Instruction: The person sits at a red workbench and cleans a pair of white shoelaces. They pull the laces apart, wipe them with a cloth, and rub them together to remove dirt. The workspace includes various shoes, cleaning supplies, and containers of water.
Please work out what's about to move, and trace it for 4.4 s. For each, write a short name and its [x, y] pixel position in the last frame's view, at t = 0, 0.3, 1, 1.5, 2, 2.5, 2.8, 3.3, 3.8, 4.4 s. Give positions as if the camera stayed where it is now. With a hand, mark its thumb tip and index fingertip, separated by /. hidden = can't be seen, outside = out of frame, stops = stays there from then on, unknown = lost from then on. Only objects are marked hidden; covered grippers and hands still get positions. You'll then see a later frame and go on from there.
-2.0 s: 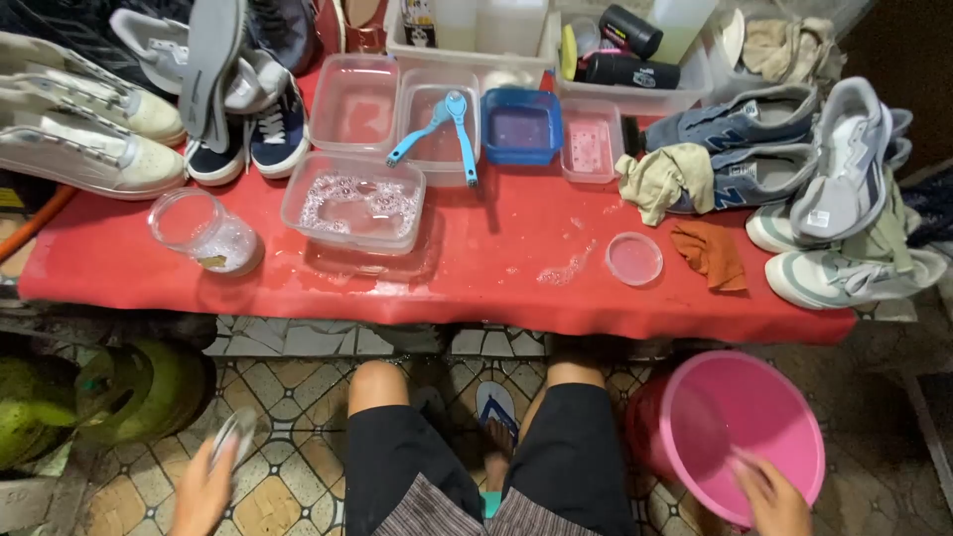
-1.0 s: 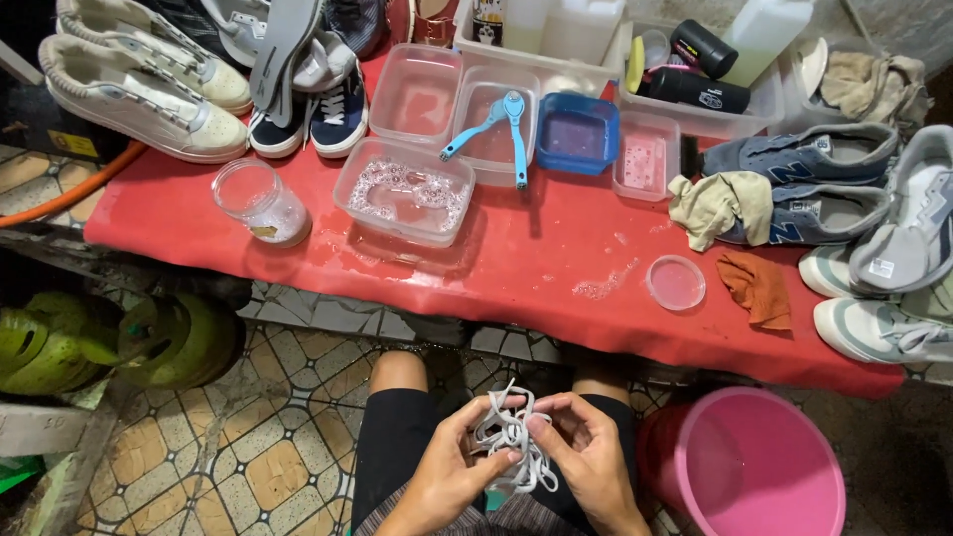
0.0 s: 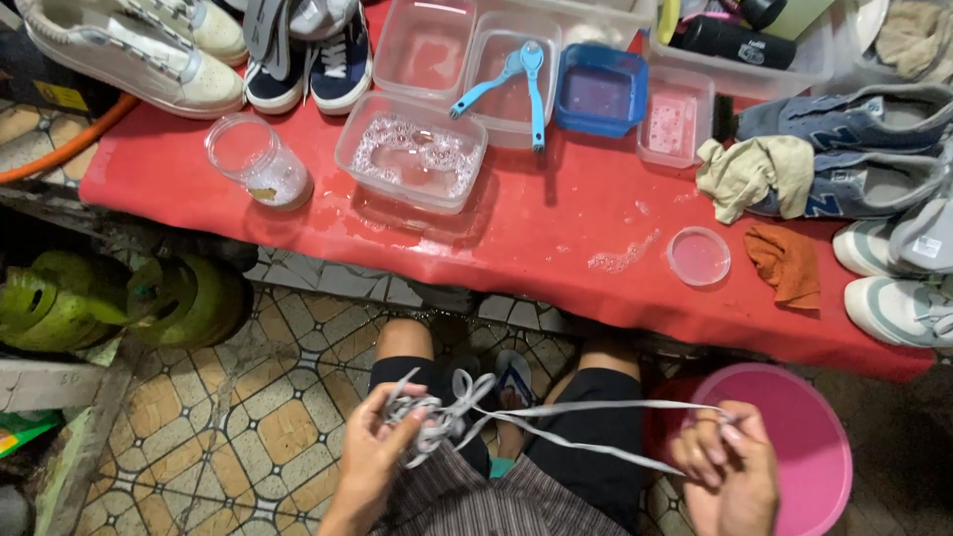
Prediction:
white shoelace: [573, 409] [635, 506] [680, 529] outside [612, 442] [599, 435] [603, 432] [571, 492] stops
white shoelace: [424, 421] [352, 441] [254, 431] [197, 435] [275, 415] [320, 421] [415, 416] [524, 426] [502, 399] [543, 444]
left hand: [425, 412]/[422, 394] [357, 424]/[361, 414] [250, 413]/[252, 407] [207, 418]/[208, 417] [286, 421]/[282, 399] [337, 430]/[335, 408] [431, 423]/[433, 410] [544, 404]/[549, 408] [402, 355]/[408, 352] [522, 431]/[517, 409]
right hand: [724, 432]/[722, 423] [805, 484]/[818, 477] unknown

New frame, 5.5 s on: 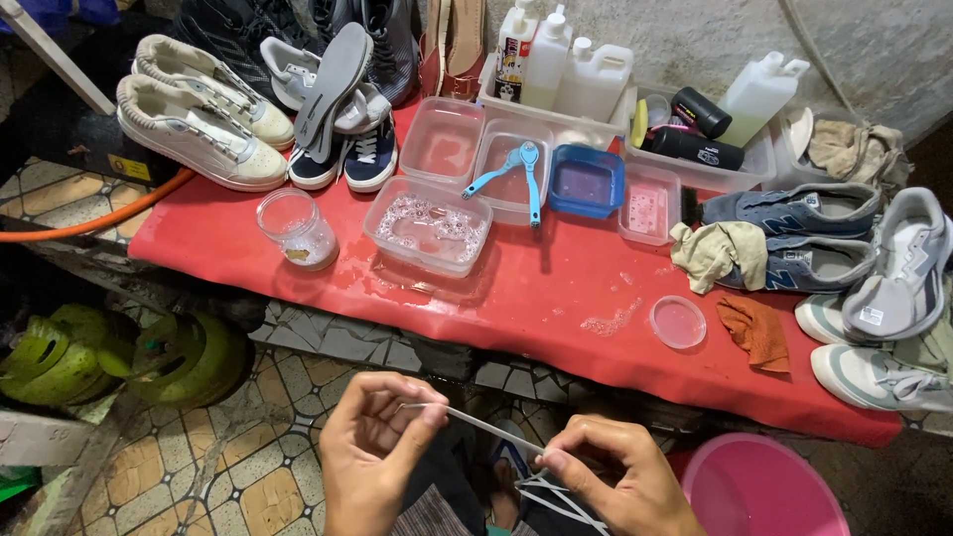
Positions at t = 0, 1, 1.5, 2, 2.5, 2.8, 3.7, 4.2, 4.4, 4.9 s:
white shoelace: [491, 430] [543, 449] [525, 463] [531, 480] [541, 459] [549, 443] [513, 426] [496, 437] [510, 445] [503, 419]
left hand: [441, 411]/[416, 400] [531, 451]/[539, 458] [515, 433]/[516, 459] [527, 446]/[529, 470] [537, 450]/[539, 469] [534, 445]/[536, 462] [460, 424]/[447, 394] [436, 405]/[414, 373] [474, 425]/[455, 384] [500, 435]/[501, 426]
right hand: [543, 457]/[550, 471] [557, 440]/[556, 454] [532, 447]/[531, 456] [540, 454]/[532, 461] [549, 453]/[540, 461] [563, 435]/[556, 446] [578, 426]/[576, 445] [553, 451]/[551, 467] [536, 448]/[533, 449] [501, 445]/[493, 430]

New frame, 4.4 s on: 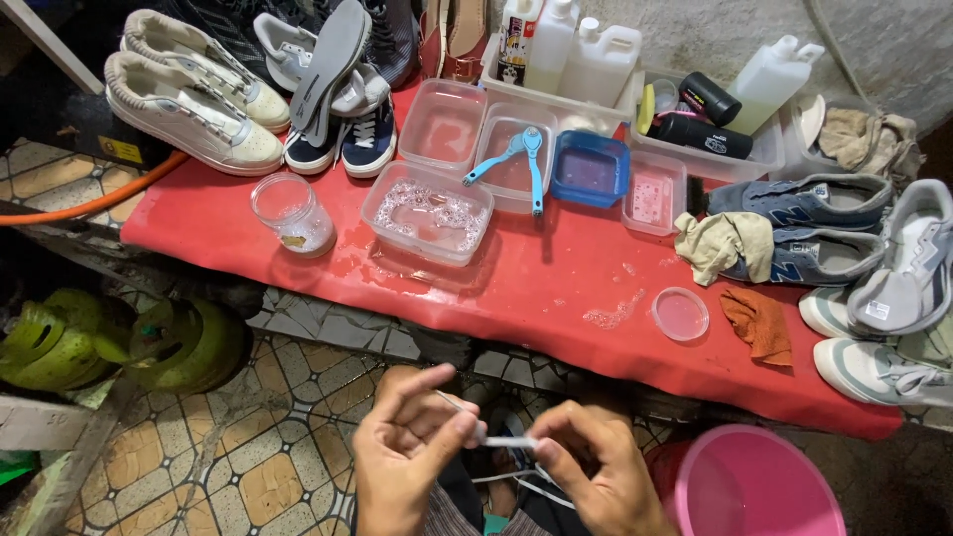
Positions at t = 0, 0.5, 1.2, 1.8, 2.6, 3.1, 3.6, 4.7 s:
white shoelace: [509, 441] [502, 414] [480, 427] [463, 420] [450, 370] [509, 402] [520, 446] [418, 411]
left hand: [472, 420]/[453, 378] [499, 430]/[500, 421] [416, 388]/[419, 388] [347, 385]/[352, 379] [170, 235]/[157, 237] [403, 388]/[394, 344] [402, 431]/[380, 448] [147, 394]/[142, 387]
right hand: [536, 444]/[532, 444] [500, 441]/[491, 426] [507, 448]/[510, 463] [529, 443]/[530, 452] [614, 433]/[613, 454] [639, 432]/[635, 436] [655, 413]/[657, 421] [649, 408]/[655, 411]

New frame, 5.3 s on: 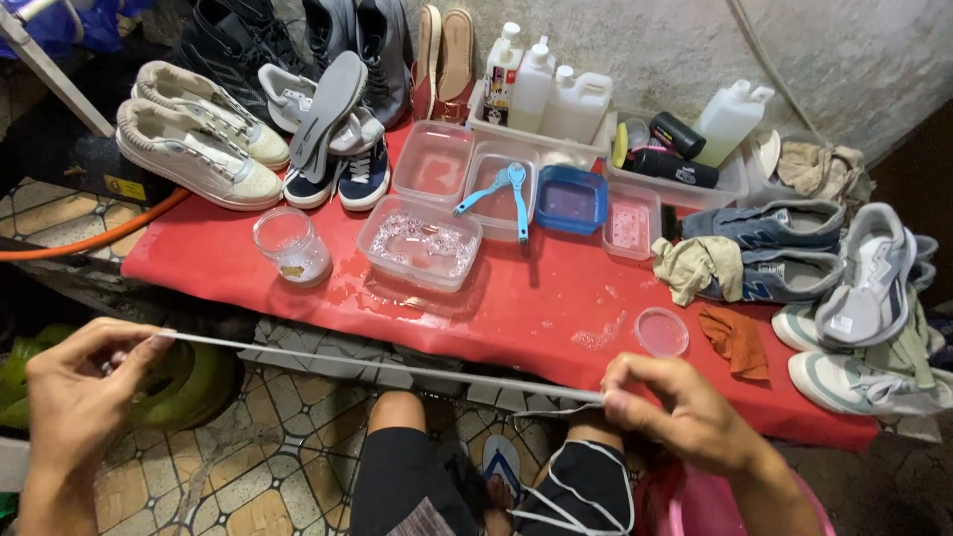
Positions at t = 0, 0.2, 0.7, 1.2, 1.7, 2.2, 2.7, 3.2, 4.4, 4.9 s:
white shoelace: [417, 371] [464, 360] [555, 328] [585, 331] [635, 325] [578, 339] [546, 362] [511, 349] [509, 381] [531, 375]
beige cloth: [697, 266] [697, 266] [697, 266] [697, 266] [697, 266] [697, 266] [697, 266] [697, 266] [743, 257] [561, 396]
left hand: [172, 341]/[169, 334] [244, 357]/[246, 351] [434, 395]/[438, 393] [564, 422]/[573, 330] [577, 336]/[564, 337] [592, 309]/[594, 294] [586, 326]/[606, 317] [481, 316]/[495, 304] [501, 361]/[506, 334] [582, 375]/[588, 372]
right hand: [609, 397]/[612, 412] [632, 368]/[635, 385] [629, 311]/[652, 312] [615, 271]/[651, 274] [834, 319]/[843, 328] [600, 368]/[594, 368] [566, 368]/[535, 343] [553, 385]/[536, 397] [790, 257]/[790, 237] [628, 365]/[550, 324]

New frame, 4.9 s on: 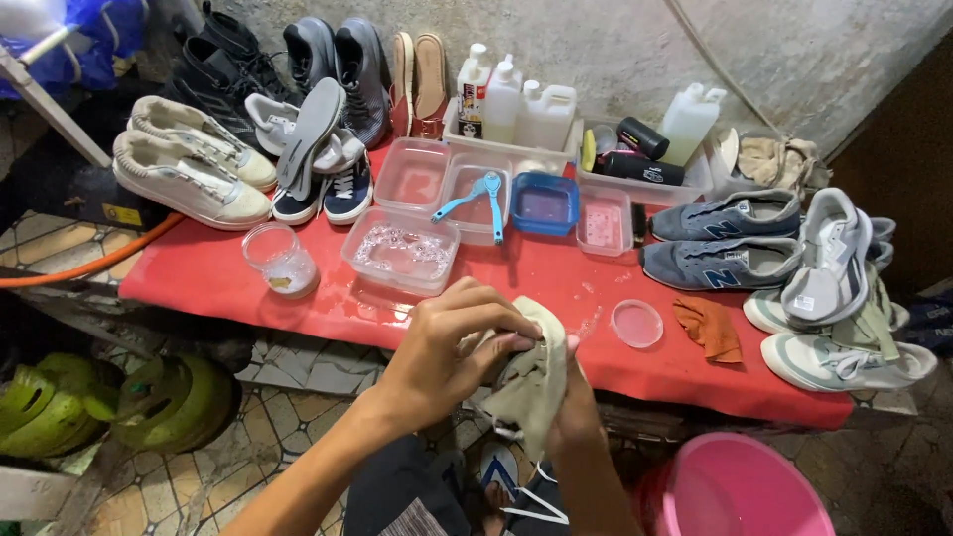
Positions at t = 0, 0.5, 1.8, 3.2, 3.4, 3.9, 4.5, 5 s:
white shoelace: [491, 350] [484, 371] [434, 400] [202, 278] [368, 388] [438, 438] [483, 367] [464, 391]
beige cloth: [529, 375] [502, 410] [525, 366] [573, 482] [616, 416] [492, 374] [478, 442] [486, 454]
left hand: [529, 340]/[534, 337] [489, 349]/[501, 358] [449, 335]/[460, 329] [356, 306]/[351, 309] [381, 361]/[384, 357] [440, 403]/[439, 393] [438, 376]/[455, 344] [466, 390]/[480, 393]
right hand: [582, 338]/[513, 308] [516, 386]/[489, 380] [598, 341]/[545, 306] [635, 450]/[597, 443] [702, 417]/[630, 363] [546, 362]/[521, 360] [489, 384]/[469, 400] [480, 402]/[469, 413]

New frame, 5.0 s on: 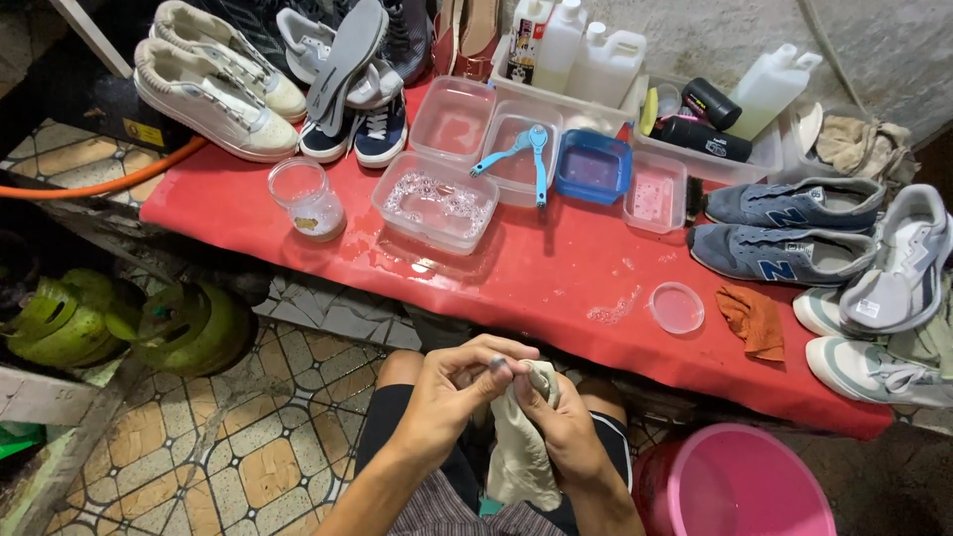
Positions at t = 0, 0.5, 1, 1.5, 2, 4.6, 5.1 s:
white shoelace: [502, 368] [455, 411] [406, 464] [326, 385] [396, 459] hidden hidden
beige cloth: [523, 439] [492, 476] [513, 516] [574, 405] [445, 495] hidden [508, 498]
left hand: [510, 370]/[523, 374] [429, 342]/[430, 341] [232, 358]/[236, 363] [333, 373]/[350, 366] [327, 374]/[309, 377] unknown
right hand: [517, 380]/[501, 388] [483, 442]/[483, 471] [498, 515]/[489, 510] [669, 410]/[576, 353] [426, 489]/[438, 503] unknown

